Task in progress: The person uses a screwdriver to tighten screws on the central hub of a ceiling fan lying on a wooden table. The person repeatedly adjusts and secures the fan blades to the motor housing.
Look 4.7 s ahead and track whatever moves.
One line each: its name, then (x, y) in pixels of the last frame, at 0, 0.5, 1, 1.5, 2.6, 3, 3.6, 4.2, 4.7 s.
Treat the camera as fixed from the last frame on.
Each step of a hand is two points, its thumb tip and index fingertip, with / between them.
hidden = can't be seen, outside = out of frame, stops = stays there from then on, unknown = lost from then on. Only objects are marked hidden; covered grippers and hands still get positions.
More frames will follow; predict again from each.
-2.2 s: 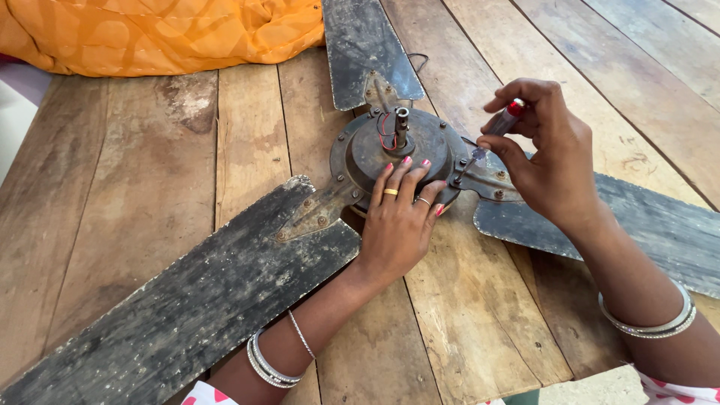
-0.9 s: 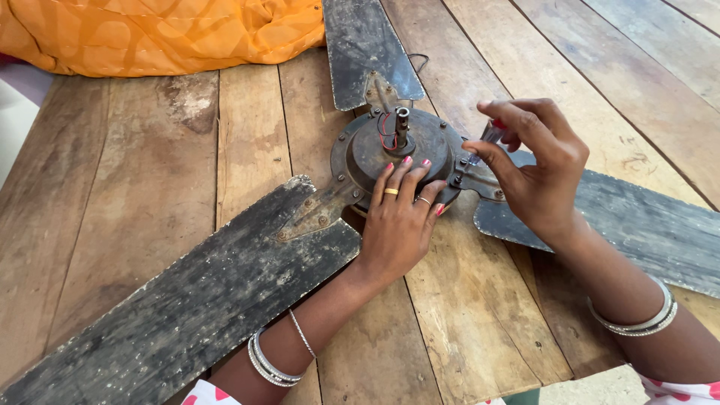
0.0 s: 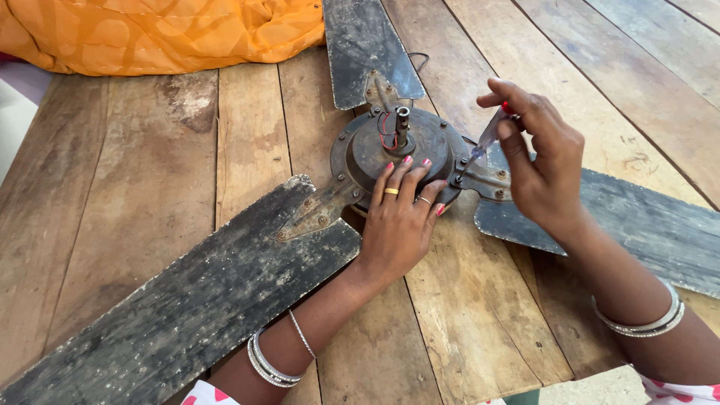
clear screwdriver with red cap: (485, 141) (485, 139) (484, 142) (488, 140) (489, 148) (488, 150) (488, 153) (499, 135) (470, 74)
right hand: (500, 120)/(496, 82) (511, 111)/(495, 85) (470, 135)/(486, 94) (487, 127)/(496, 96) (484, 137)/(500, 120) (482, 147)/(496, 122) (477, 150)/(500, 126) (496, 117)/(509, 95) (474, 51)/(474, 39)

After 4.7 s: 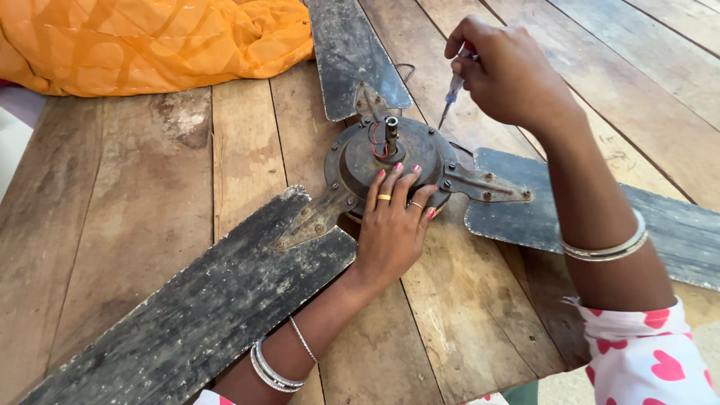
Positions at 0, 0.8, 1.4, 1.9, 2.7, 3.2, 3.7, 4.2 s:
clear screwdriver with red cap: (456, 83) (447, 94) (448, 92) (447, 94) (444, 92) (447, 98) stops
right hand: (458, 62)/(458, 50) (443, 65)/(454, 63) (451, 67)/(451, 60) (454, 71)/(449, 68) (452, 81)/(443, 79) (437, 83)/(467, 81) (436, 81)/(455, 85) (444, 89)/(455, 77)

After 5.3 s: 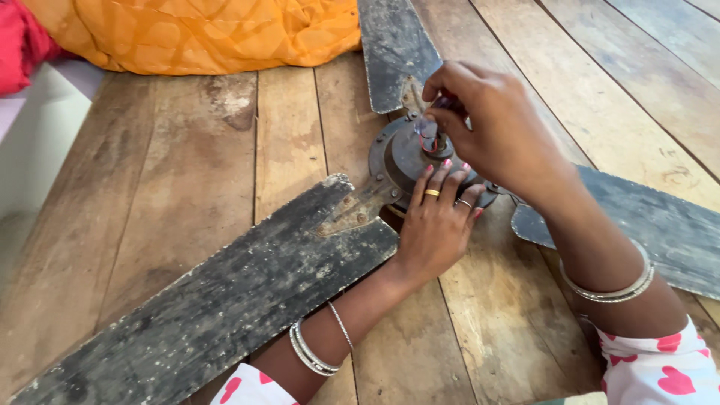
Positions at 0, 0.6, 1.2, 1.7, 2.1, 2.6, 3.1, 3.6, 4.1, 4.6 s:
clear screwdriver with red cap: (428, 130) (392, 117) (396, 115) (396, 116) stops
left hand: (479, 210)/(477, 184) (480, 212)/(480, 186) (481, 212)/(482, 186) (482, 213)/(484, 186) (482, 212)/(481, 185) (481, 214)/(477, 187) (479, 217)/(468, 209) (481, 214)/(471, 203) stops
right hand: (428, 114)/(433, 97) (407, 106)/(395, 101) (411, 107)/(400, 101) (408, 108)/(401, 103) (396, 104)/(397, 99) (407, 102)/(392, 92) (389, 102)/(390, 85) (398, 116)/(385, 98) (409, 111)/(391, 102) (390, 106)/(404, 91)

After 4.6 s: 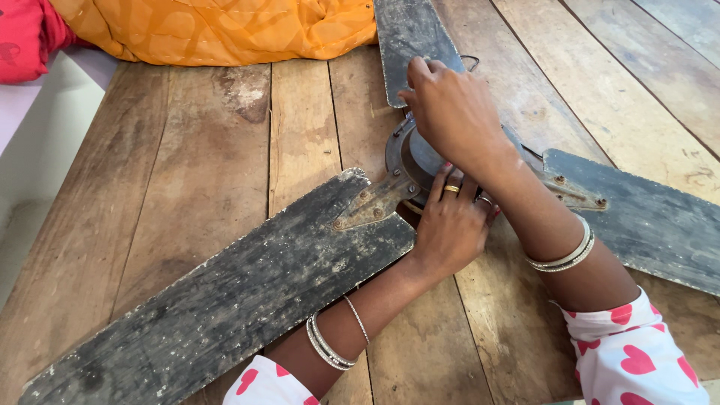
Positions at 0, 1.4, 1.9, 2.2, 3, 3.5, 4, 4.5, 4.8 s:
clear screwdriver with red cap: (408, 115) (427, 116) (422, 140) (415, 137) (401, 133) (399, 136) (404, 133) (396, 129) (404, 132)
left hand: (495, 212)/(486, 195) (496, 210)/(494, 181) (497, 209)/(495, 179) (497, 212)/(495, 178) (493, 215)/(488, 191) (493, 215)/(492, 190) (497, 210)/(485, 194) (495, 209)/(485, 194) (498, 208)/(494, 182)
right hand: (405, 99)/(420, 85) (429, 100)/(437, 83) (426, 134)/(414, 107) (410, 126)/(412, 100) (381, 119)/(393, 82) (385, 125)/(393, 94) (405, 115)/(403, 93) (372, 107)/(377, 91) (410, 111)/(395, 95)

